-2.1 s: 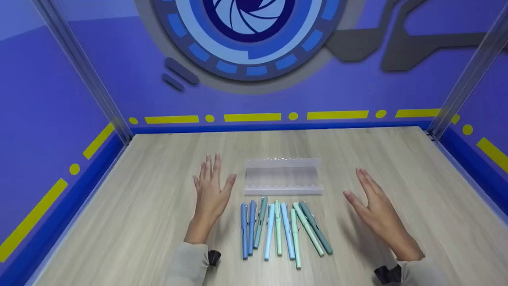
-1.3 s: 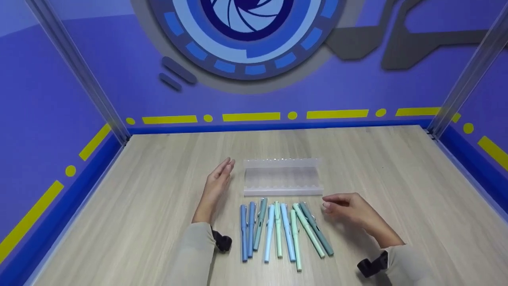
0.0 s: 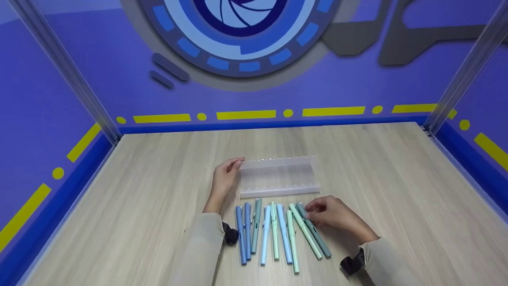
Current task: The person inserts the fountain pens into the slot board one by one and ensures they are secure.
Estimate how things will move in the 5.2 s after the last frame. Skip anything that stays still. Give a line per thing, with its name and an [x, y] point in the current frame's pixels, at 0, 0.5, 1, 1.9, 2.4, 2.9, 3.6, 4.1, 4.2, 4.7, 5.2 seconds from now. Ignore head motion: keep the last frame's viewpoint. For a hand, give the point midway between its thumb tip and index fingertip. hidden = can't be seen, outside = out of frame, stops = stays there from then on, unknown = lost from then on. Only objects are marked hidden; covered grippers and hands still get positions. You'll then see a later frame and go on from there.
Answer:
dark teal fountain pen: [314, 230] [318, 234] [318, 238] [319, 238] [320, 236] [316, 229] [316, 206] [316, 188] [316, 185] [319, 174] [318, 171]
right hand: [308, 215] [309, 218] [306, 221] [305, 219] [308, 217] [307, 207] [312, 184] [317, 169] [318, 167] [322, 157] [323, 154]

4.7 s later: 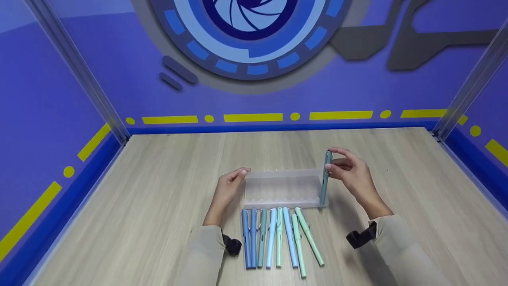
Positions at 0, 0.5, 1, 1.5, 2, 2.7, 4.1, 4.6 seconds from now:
right hand: [329, 161] [330, 158] [327, 160] [325, 163] [324, 164] [326, 165] [315, 186] [286, 205]

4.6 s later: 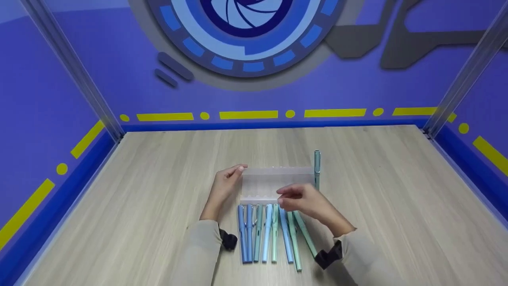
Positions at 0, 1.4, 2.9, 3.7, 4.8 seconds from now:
dark teal fountain pen: [258, 233] [258, 233] [262, 236] [263, 236] [278, 209]
right hand: [281, 200] [259, 212] [256, 219] [260, 215] [279, 187]

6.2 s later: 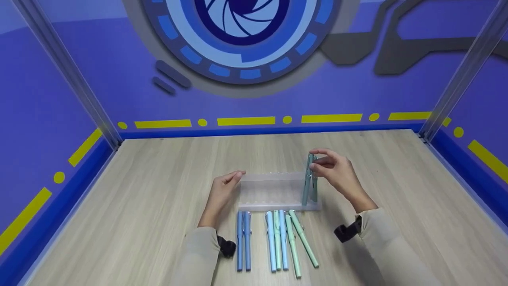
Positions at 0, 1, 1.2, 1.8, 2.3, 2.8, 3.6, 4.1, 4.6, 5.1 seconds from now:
right hand: [313, 162] [313, 165] [313, 166] [312, 167] [312, 166] [309, 165] [308, 164] [309, 163] [309, 163] [308, 179]

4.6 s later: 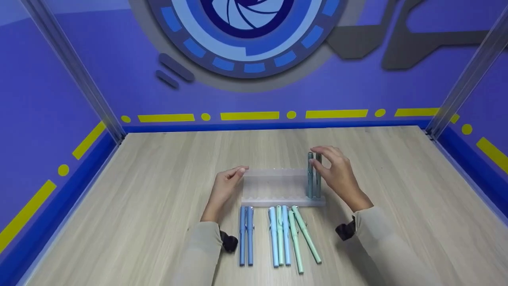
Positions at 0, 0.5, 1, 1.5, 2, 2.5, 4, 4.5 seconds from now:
right hand: [314, 159] [312, 174] [306, 199] [308, 214] [304, 218] [302, 218] [297, 217] [294, 218]

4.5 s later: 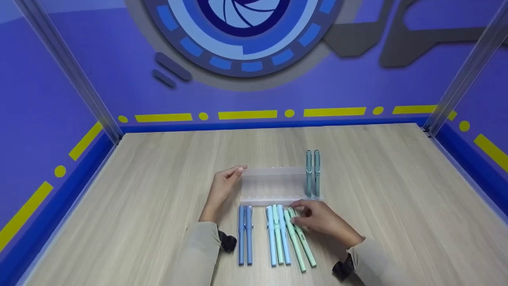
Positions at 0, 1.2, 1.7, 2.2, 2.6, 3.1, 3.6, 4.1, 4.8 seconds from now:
mint green fountain pen: [302, 237] [312, 237] [310, 233] [310, 226] [308, 215] [305, 200] [304, 186] [305, 177] [304, 175]
right hand: [293, 216] [298, 217] [297, 212] [299, 205] [302, 195] [305, 181] [307, 170] [310, 163] [309, 163]

